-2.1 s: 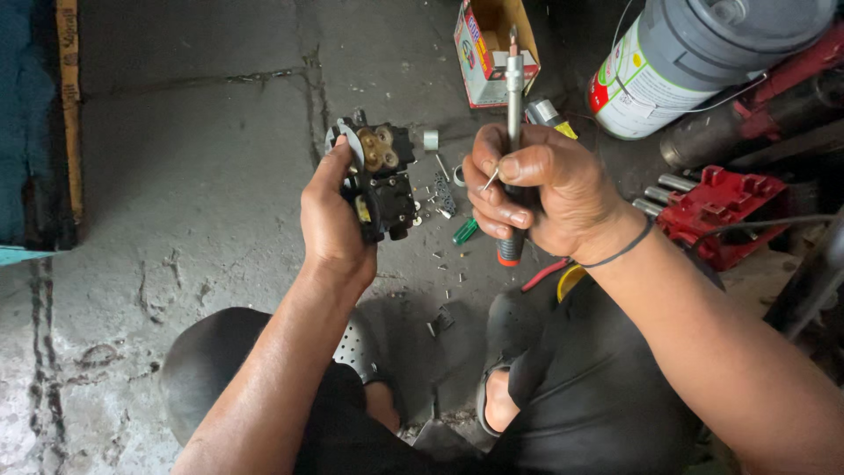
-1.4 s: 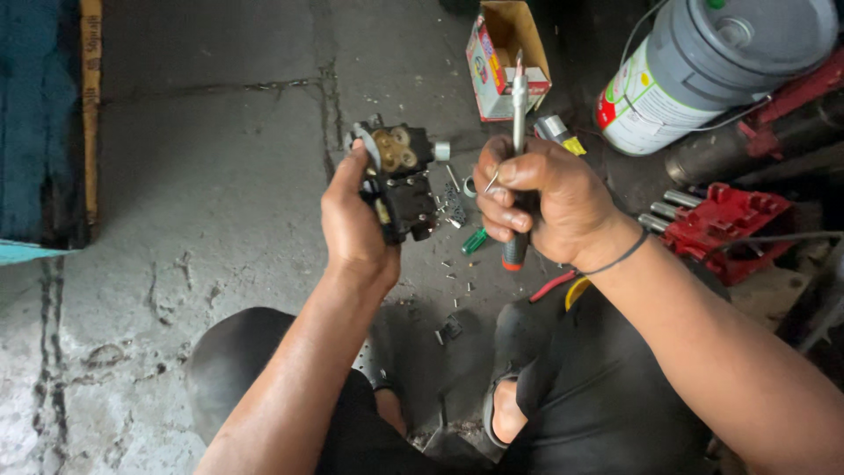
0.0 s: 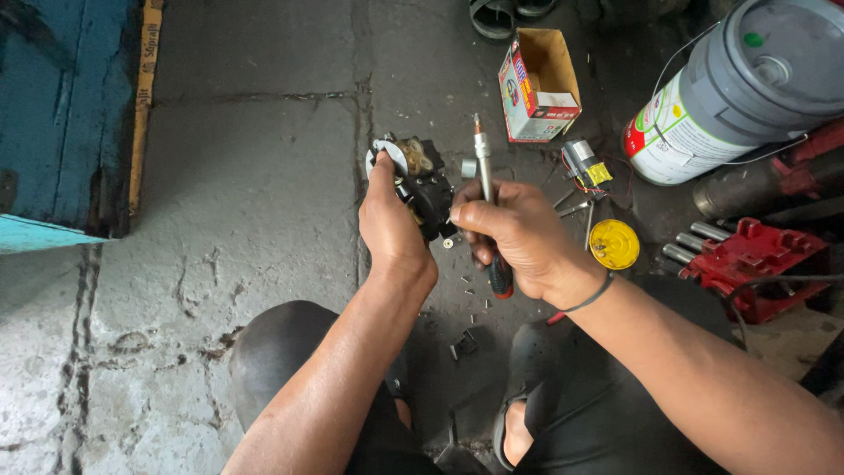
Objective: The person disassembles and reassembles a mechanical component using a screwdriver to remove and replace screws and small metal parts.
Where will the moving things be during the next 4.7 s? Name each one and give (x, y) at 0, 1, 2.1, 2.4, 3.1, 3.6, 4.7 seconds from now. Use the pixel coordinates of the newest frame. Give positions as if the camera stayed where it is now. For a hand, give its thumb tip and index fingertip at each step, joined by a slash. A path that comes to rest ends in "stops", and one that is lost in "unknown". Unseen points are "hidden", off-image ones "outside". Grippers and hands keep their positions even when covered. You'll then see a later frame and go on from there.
black mechanical assembly with grey plate and brass parts: (414, 185) (415, 188) (418, 186) (400, 184) (390, 190) (395, 189) (392, 183)
screwdriver with red and black handle: (491, 208) (491, 210) (476, 214) (500, 198) (507, 219) stops
long thin silver screw: (448, 219) (447, 217) (432, 219) (428, 220) (422, 227) stops
left hand: (379, 158)/(410, 156) (383, 159)/(413, 157) (394, 157)/(413, 155) (369, 155)/(393, 155) (366, 158)/(386, 160) (375, 158)/(394, 166) (379, 151)/(385, 182)
right hand: (459, 211)/(460, 217) (457, 209)/(462, 216) (455, 216)/(462, 243) (492, 226)/(489, 209) (518, 228)/(480, 205) (520, 228)/(479, 210) (509, 241)/(501, 217)

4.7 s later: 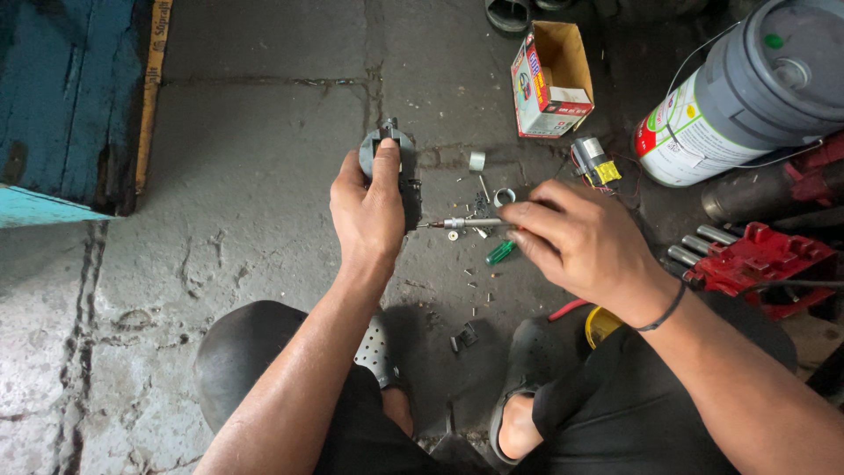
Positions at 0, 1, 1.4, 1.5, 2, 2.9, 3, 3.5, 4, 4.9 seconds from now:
screwdriver with red and black handle: (512, 222) (519, 232) (519, 232) (519, 225) (518, 224) (516, 208) (516, 210) (510, 198) (508, 201) (513, 205)
left hand: (386, 141)/(392, 174) (389, 145)/(397, 172) (392, 145)/(397, 178) (391, 141)/(398, 171) (387, 137)/(393, 168) (377, 145)/(393, 155) (378, 146)/(386, 154) (370, 150)/(380, 157) (364, 143)/(378, 153) (375, 154)/(388, 170)
right hand: (516, 239)/(508, 214) (510, 251)/(506, 205) (524, 249)/(529, 227) (521, 243)/(522, 218) (537, 241)/(546, 212) (583, 165)/(577, 178) (593, 160)/(569, 177) (589, 166)/(569, 173) (583, 179)/(578, 201) (566, 206)/(570, 184)

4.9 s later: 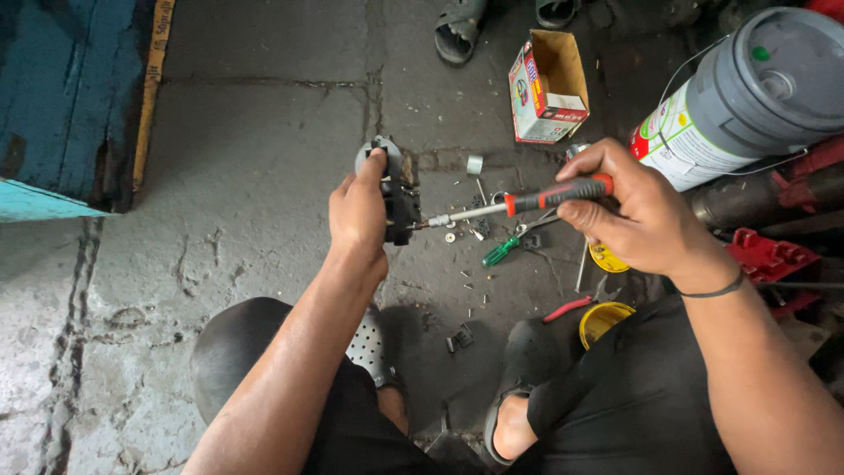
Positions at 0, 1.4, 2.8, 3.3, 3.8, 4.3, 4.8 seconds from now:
black mechanical assembly with grey plate and brass parts: (393, 190) (377, 187) (375, 183) (387, 183) (385, 187) (391, 184) (397, 186)
screwdriver with red and black handle: (510, 206) (496, 208) (489, 230) (491, 253) (490, 252) (492, 245) (494, 252)
long thin silver screw: (409, 228) (398, 222) (391, 230) (395, 237) (394, 238) (398, 236) hidden
left hand: (375, 155)/(388, 171) (355, 151)/(372, 166) (367, 150)/(371, 170) (380, 162)/(375, 175) (375, 157)/(379, 179) (383, 159)/(379, 175) (392, 157)/(370, 160)
right hand: (563, 207)/(566, 186) (535, 229)/(546, 181) (512, 253)/(524, 219) (513, 249)/(503, 273) (496, 271)/(503, 247) (493, 263)/(504, 238) (489, 272)/(506, 249)

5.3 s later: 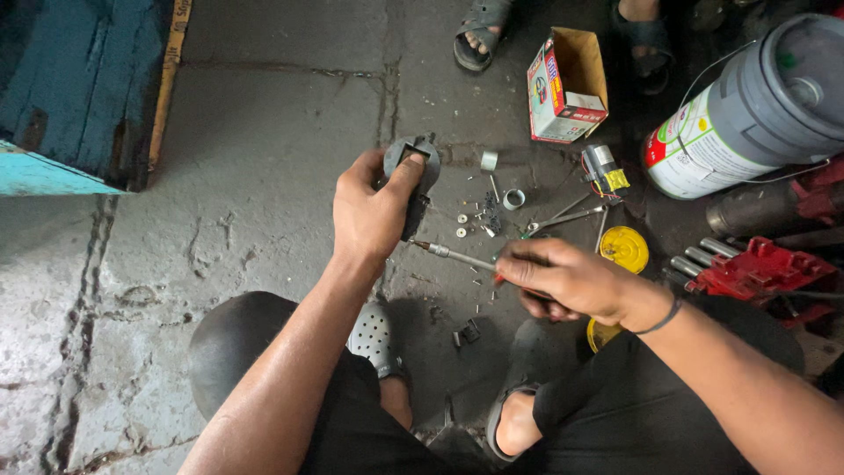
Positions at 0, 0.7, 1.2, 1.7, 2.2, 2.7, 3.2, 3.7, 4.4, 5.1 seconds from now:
black mechanical assembly with grey plate and brass parts: (413, 182) (415, 183) (406, 178) (406, 181) (409, 179) (425, 165) (411, 151) (402, 140) (397, 171) (399, 163)
screwdriver with red and black handle: (498, 269) (499, 270) (508, 247) (507, 263) (524, 234) (501, 283) (510, 250) (506, 236) (506, 252) (493, 259)
left hand: (413, 162)/(403, 166) (417, 160)/(412, 159) (400, 152)/(393, 166) (399, 154)/(402, 174) (443, 178)/(408, 175) (444, 193)/(418, 132) (439, 173)/(376, 140) (426, 161)/(369, 133) (419, 185)/(387, 167) (421, 183)/(378, 141)
right hand: (502, 268)/(498, 286) (500, 283)/(508, 284) (499, 264)/(514, 241) (501, 281)/(502, 273) (535, 246)/(528, 223) (506, 312)/(501, 302) (508, 272)/(513, 247) (496, 251)/(503, 224) (502, 268)/(511, 239) (499, 275)/(501, 252)

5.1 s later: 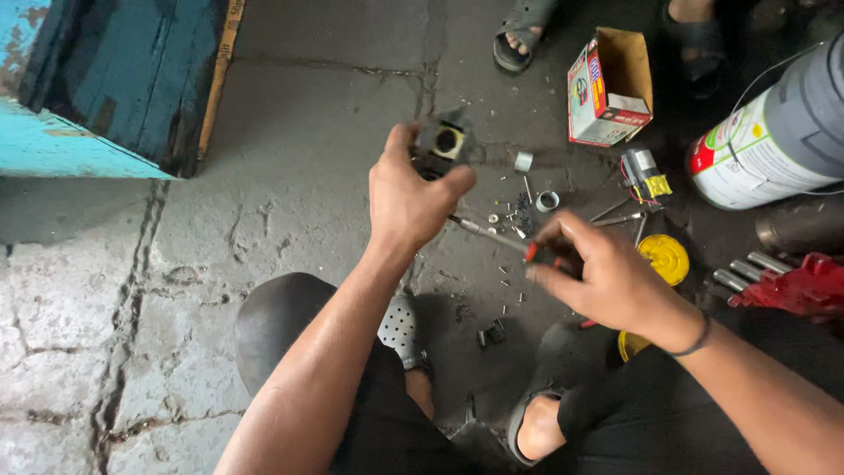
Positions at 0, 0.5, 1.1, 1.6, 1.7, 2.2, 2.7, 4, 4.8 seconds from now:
black mechanical assembly with grey plate and brass parts: (440, 152) (450, 158) (441, 163) (443, 155) (446, 155) (449, 153) (460, 153) stops
screwdriver with red and black handle: (530, 251) (530, 267) (539, 246) (546, 228) (541, 241) (540, 246) (544, 267) (536, 254) (533, 258)
left hand: (462, 172)/(421, 129) (473, 178)/(441, 152) (464, 177)/(425, 160) (470, 165)/(425, 154) (471, 166)/(417, 144) (472, 165)/(425, 144) (481, 176)/(454, 155) (479, 169)/(439, 148) (482, 169)/(449, 153)
right hand: (536, 267)/(538, 245) (535, 259)/(525, 274) (534, 255)/(540, 249) (540, 247)/(550, 219) (535, 259)/(543, 224) (531, 267)/(547, 241) (546, 259)/(533, 278) (540, 248)/(532, 266) (534, 248)/(533, 281)

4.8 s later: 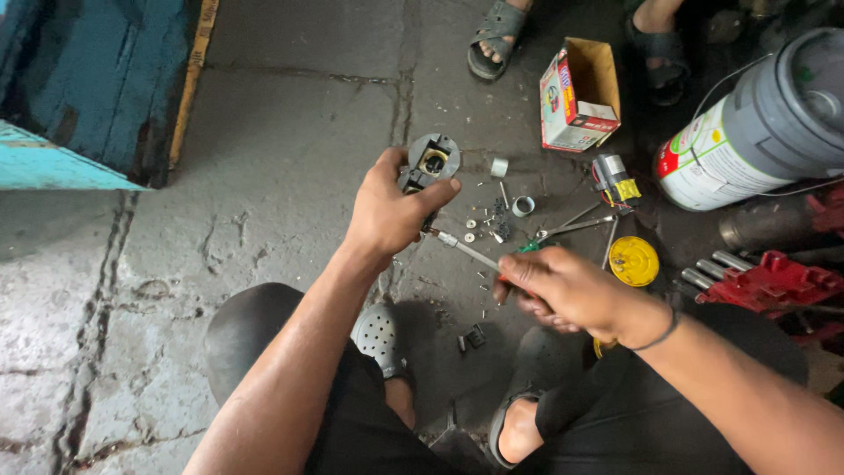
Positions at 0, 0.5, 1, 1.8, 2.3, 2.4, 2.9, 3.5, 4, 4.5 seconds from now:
black mechanical assembly with grey plate and brass parts: (430, 172) (417, 171) (443, 169) (440, 166) (448, 188) (476, 194) (534, 243) (568, 262) (581, 262) (544, 268)
screwdriver with red and black handle: (505, 270) (509, 248) (508, 288) (499, 269) (539, 210) (553, 194) (586, 191) (625, 195) (642, 187) (616, 189)
left hand: (453, 185)/(421, 170) (443, 180)/(398, 168) (472, 197)/(437, 146) (464, 188)/(428, 146) (447, 155)/(422, 159) (483, 174)/(449, 159) (554, 288)/(423, 194) (831, 362)/(821, 217) (825, 374)/(841, 243) outside/(782, 356)
right hand: (505, 261)/(507, 293) (493, 258)/(523, 249) (506, 264)/(515, 316) (491, 270)/(510, 287) (532, 203)/(515, 219) (551, 188)/(533, 207) (569, 194)/(532, 202) (637, 216)/(604, 214) (592, 278)/(560, 272) (490, 339)/(461, 326)

